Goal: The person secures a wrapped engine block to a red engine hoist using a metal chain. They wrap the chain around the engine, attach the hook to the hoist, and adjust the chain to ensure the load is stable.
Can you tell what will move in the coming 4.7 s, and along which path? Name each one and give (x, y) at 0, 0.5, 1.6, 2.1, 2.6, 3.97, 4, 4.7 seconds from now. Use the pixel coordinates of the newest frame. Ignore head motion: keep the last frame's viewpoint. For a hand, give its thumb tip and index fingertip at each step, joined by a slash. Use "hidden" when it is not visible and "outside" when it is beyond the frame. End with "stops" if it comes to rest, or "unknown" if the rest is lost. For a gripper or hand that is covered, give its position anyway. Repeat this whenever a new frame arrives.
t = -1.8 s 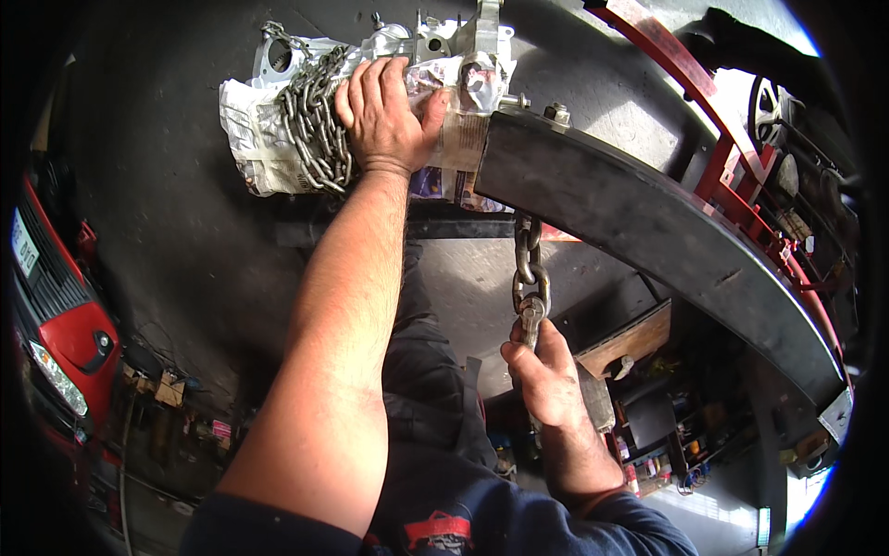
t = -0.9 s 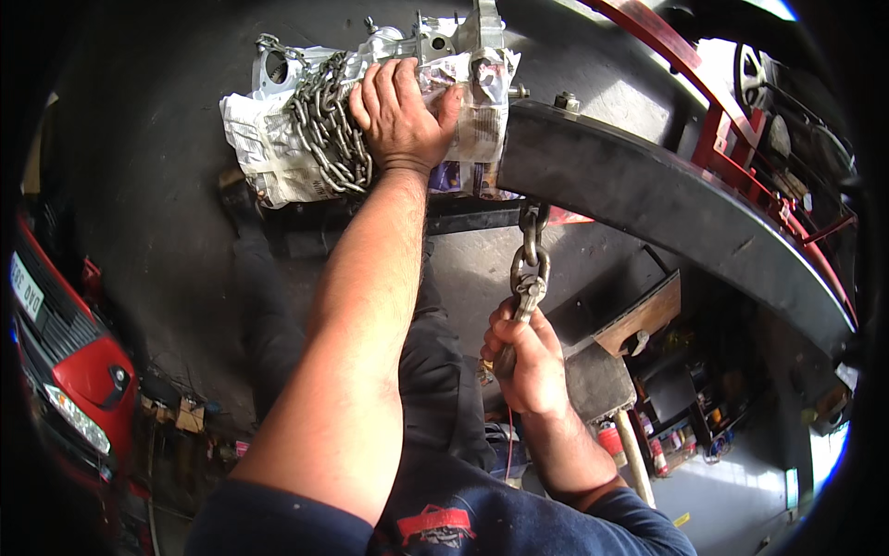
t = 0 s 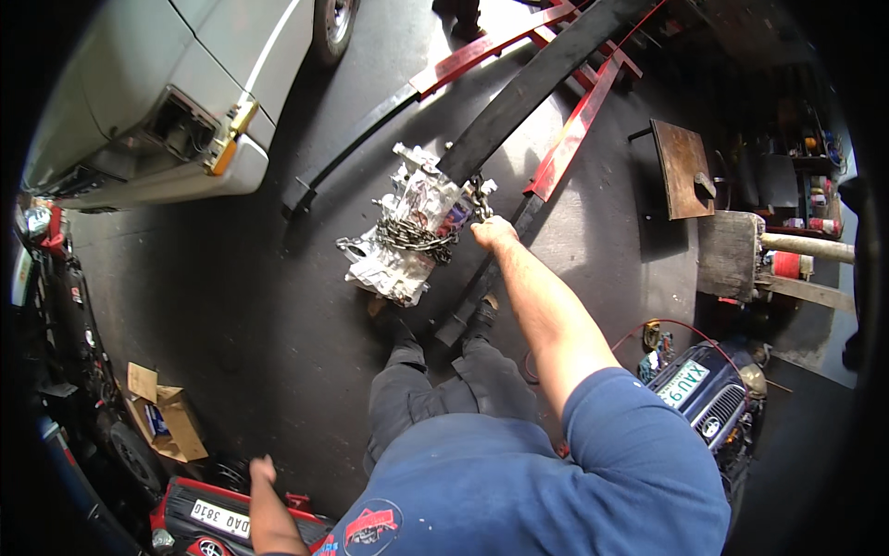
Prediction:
long metal chain: (414, 238) (414, 238) (421, 237) (433, 238) (429, 238) (430, 237) (430, 237) (403, 230)
hoist hook on thick chain: (482, 206) (481, 199) (471, 228) (445, 240) (424, 232) (417, 227) (417, 226) (427, 227)
left hand: (271, 453)/(268, 458) (388, 503)/(395, 496) (426, 255)/(422, 248) (423, 244)/(426, 245) (414, 243)/(416, 239) (408, 250)/(405, 221) (409, 251)/(405, 220) (405, 260)/(404, 235)
right hand: (474, 229)/(483, 230) (482, 224)/(481, 221) (458, 250)/(460, 253) (436, 254)/(436, 250) (418, 250)/(424, 240) (411, 243)/(417, 231) (411, 241)/(415, 228) (404, 227)/(416, 226)

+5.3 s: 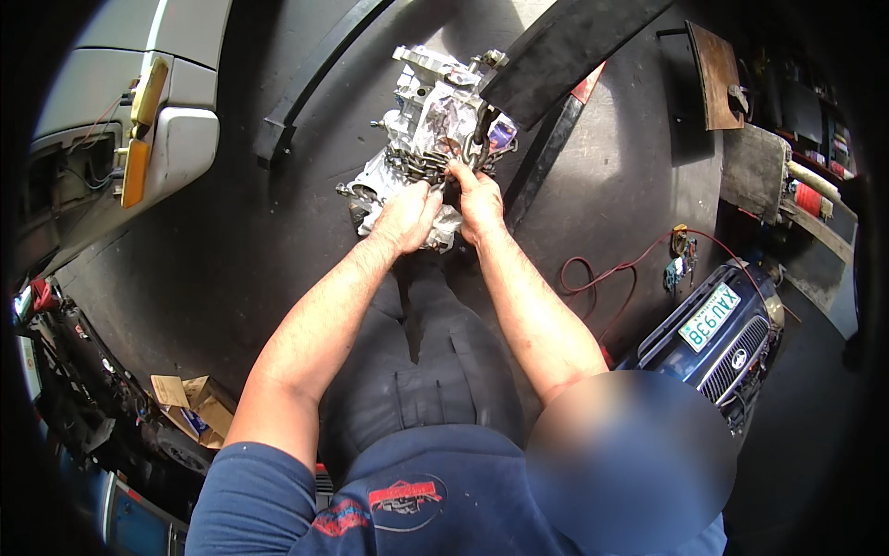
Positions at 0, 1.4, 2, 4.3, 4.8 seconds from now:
hoist hook on thick chain: (469, 156) (481, 145) (480, 147) (492, 169) (488, 159)
right hand: (452, 162)/(445, 167) (451, 156)/(454, 155) (454, 165)/(459, 165) (489, 159)/(487, 153) (469, 170)/(468, 169)

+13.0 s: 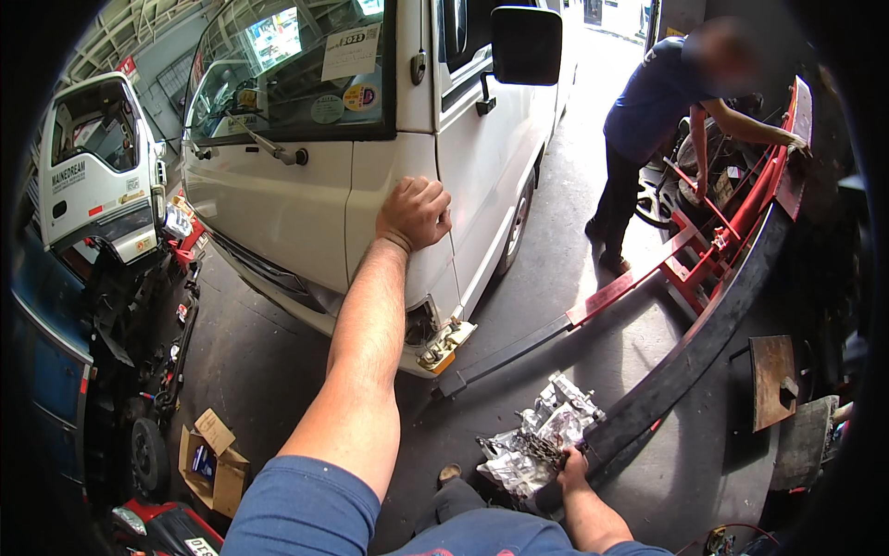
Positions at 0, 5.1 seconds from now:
long metal chain: (546, 450) (541, 431)
hoist hook on thick chain: (572, 449) (564, 429)
left hand: (443, 209)/(440, 205) (520, 407)/(523, 405)
right hand: (566, 448)/(568, 450) (541, 450)/(554, 453)

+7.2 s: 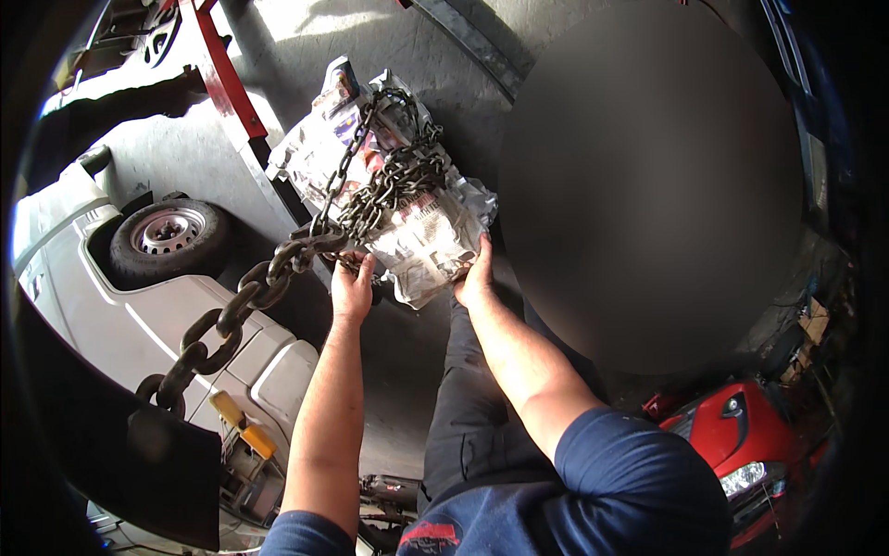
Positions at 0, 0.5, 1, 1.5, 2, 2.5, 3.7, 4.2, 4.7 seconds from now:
newspaper-wrapped engine block: (385, 188) (386, 182) (386, 183) (387, 182) (387, 188) (386, 182) (382, 189) (384, 185) (371, 204)
long metal chain: (382, 192) (382, 186) (381, 187) (389, 178) (389, 191) (391, 191) (342, 238) stops
left hand: (371, 256)/(365, 261) (368, 253)/(362, 256) (332, 226)/(332, 216) (346, 206)/(347, 201) (293, 273)/(296, 266) (343, 279)/(340, 265) (416, 285)/(371, 271) (419, 283)/(385, 272) (421, 292)/(392, 285)
right hand: (485, 232)/(461, 236) (488, 231)/(461, 237) (486, 233)/(462, 238) (488, 233)/(467, 233) (489, 234)/(463, 243) (488, 229)/(461, 239) (408, 173)/(452, 150) (413, 168)/(449, 140) (377, 199)/(376, 133)

